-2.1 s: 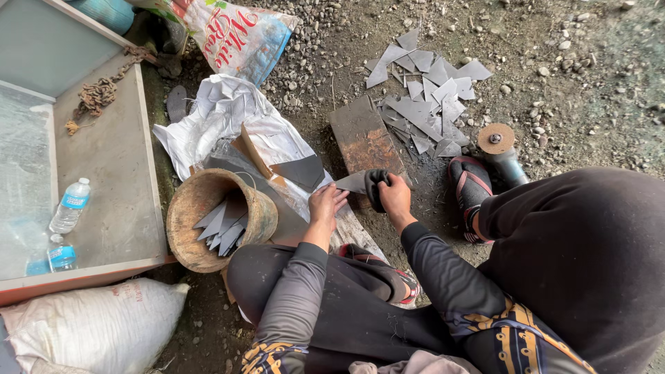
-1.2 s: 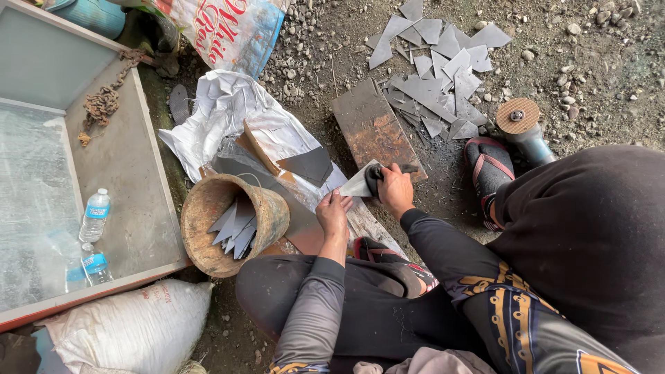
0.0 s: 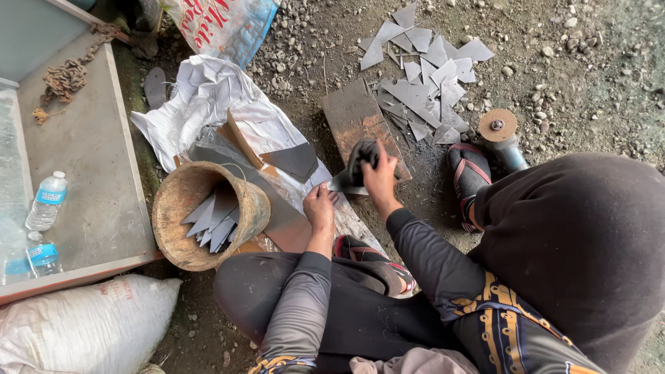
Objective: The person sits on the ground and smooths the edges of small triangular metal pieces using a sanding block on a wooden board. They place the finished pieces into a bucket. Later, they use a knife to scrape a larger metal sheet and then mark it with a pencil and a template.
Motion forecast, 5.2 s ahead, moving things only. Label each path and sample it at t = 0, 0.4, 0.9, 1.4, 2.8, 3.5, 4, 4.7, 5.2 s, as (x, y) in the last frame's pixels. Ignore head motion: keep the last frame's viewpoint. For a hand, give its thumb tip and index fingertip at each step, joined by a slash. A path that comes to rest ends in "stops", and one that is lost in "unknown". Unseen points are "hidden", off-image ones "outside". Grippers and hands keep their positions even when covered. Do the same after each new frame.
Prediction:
dark crumpled rubbing cloth: (362, 160) (374, 172) (361, 174) (341, 182) (367, 179) (369, 170) (377, 189) (362, 174) (378, 176)
right hand: (363, 166)/(374, 145) (366, 180)/(372, 169) (354, 185)/(357, 177) (334, 198)/(334, 189) (362, 190)/(363, 182) (364, 179)/(362, 162) (370, 195)/(375, 188) (357, 182)/(359, 174) (372, 178)/(376, 170)

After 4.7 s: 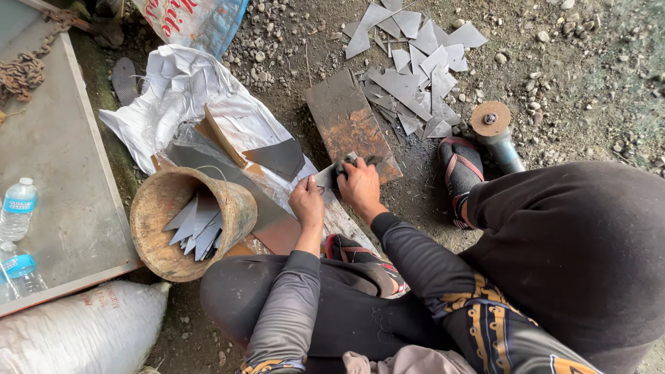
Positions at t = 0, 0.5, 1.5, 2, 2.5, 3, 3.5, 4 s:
dark crumpled rubbing cloth: (348, 167) (364, 169) (331, 178) (354, 159) (350, 184) (334, 177) (356, 159) (358, 204)
kite-shaped metal plate: (331, 176) (340, 174) (341, 166) (334, 174) (335, 172) (343, 167) (334, 172) (339, 173)
right hand: (342, 176)/(344, 167) (358, 171)/(361, 162) (329, 182)/(334, 176) (350, 165)/(350, 152) (351, 183)/(356, 179) (332, 184)/(336, 167) (353, 162)/(356, 152) (355, 200)/(361, 199)

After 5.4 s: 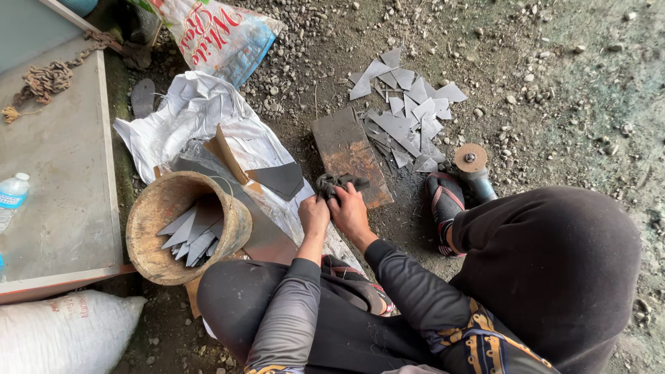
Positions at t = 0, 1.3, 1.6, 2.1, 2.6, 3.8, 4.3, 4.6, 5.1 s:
dark crumpled rubbing cloth: (335, 186) (343, 194) (362, 195) (351, 195) (342, 195) (351, 190) (359, 202) (341, 200) (353, 199)
right hand: (334, 201)/(334, 190) (338, 205)/(341, 195) (358, 201)/(362, 194) (346, 204)/(349, 194) (335, 210)/(338, 197) (346, 197)/(349, 190) (357, 206)/(362, 202) (336, 209)/(339, 203) (350, 205)/(356, 201)

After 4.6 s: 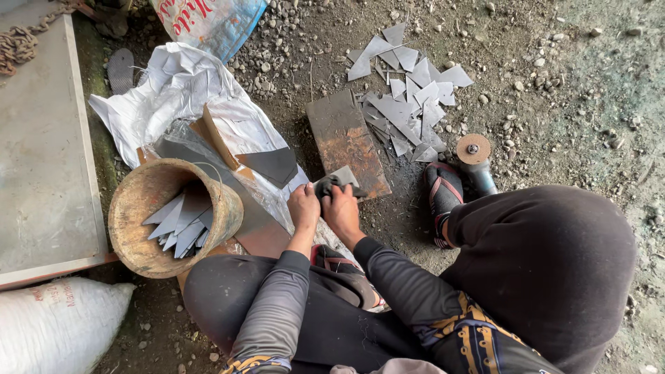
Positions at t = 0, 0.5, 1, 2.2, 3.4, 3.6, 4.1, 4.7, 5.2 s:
dark crumpled rubbing cloth: (332, 188) (346, 187) (340, 190) (338, 190) (341, 193) (330, 183) (354, 194) (335, 189) (337, 184)
left hand: (310, 181)/(310, 187) (305, 187)/(311, 190) (308, 184)/(315, 191) (307, 184)/(312, 195) (308, 182)/(310, 188) (308, 181)/(309, 186) (307, 179)/(313, 186) (296, 174)/(313, 185) (292, 175)/(305, 184)
right hand: (328, 197)/(331, 191) (342, 193)/(348, 188) (333, 198)/(338, 190) (337, 193)/(341, 189) (338, 196)/(343, 191) (323, 195)/(325, 187) (352, 198)/(359, 194) (331, 200)/(332, 186) (333, 199)/(331, 182)

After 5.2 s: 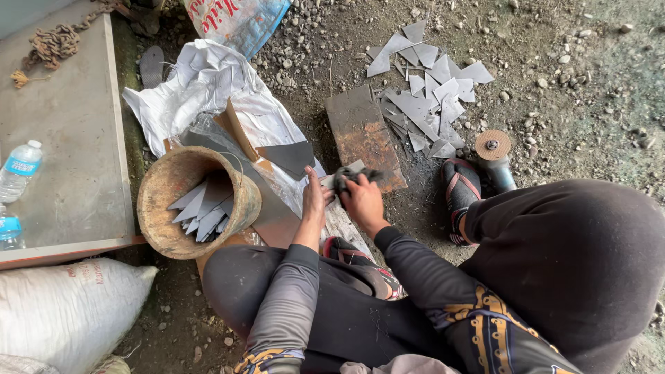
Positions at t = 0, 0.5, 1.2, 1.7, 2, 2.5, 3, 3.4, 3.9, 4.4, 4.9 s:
dark crumpled rubbing cloth: (350, 180) (351, 185) (377, 218) (377, 220) (381, 216) (376, 212) stops
kite-shaped metal plate: (343, 176) (342, 180) (334, 183) (201, 200) hidden hidden hidden hidden hidden hidden hidden
left hand: (307, 171)/(319, 181) (322, 179)/(327, 180) (298, 178)/(302, 179) (169, 218)/(157, 218) (251, 181)/(242, 171) (313, 172)/(299, 150) (314, 179)/(298, 144) (310, 172)/(296, 147) (315, 170)/(300, 146) (316, 175)/(303, 142) (314, 163)/(302, 148)
right hand: (346, 194)/(345, 178) (347, 189)/(349, 178) (375, 206)/(383, 205) (374, 209)/(382, 206) (378, 205)/(385, 202) stops

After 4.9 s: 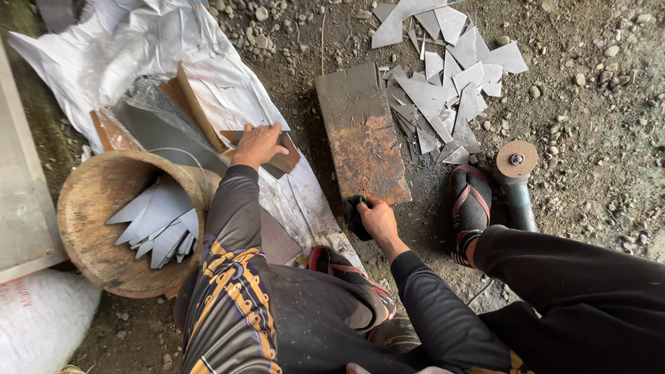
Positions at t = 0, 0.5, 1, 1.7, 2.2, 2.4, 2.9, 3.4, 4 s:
dark crumpled rubbing cloth: (357, 216) (354, 180) (370, 199) (369, 204) (339, 200) (330, 200) (333, 191) (338, 195) (346, 203)
kite-shaped metal plate: (273, 149) (309, 183) (324, 187) (331, 191) (329, 205) (347, 195) (350, 185) (342, 180) (344, 184)
left hand: (289, 152)/(275, 134) (328, 159)/(321, 151) (210, 183)/(224, 180) (268, 203)/(283, 197) (307, 199)/(311, 196) (302, 196)/(308, 192) (304, 191)/(310, 187) (302, 191)/(309, 191) (308, 189)/(313, 188)
right hand: (361, 206)/(364, 201) (360, 177)/(356, 171) (378, 180)/(372, 178) (377, 187)/(368, 187) (350, 198)/(353, 184) (333, 208)/(331, 185) (333, 208)/(336, 189) (334, 211)/(340, 195) (344, 212)/(352, 200)

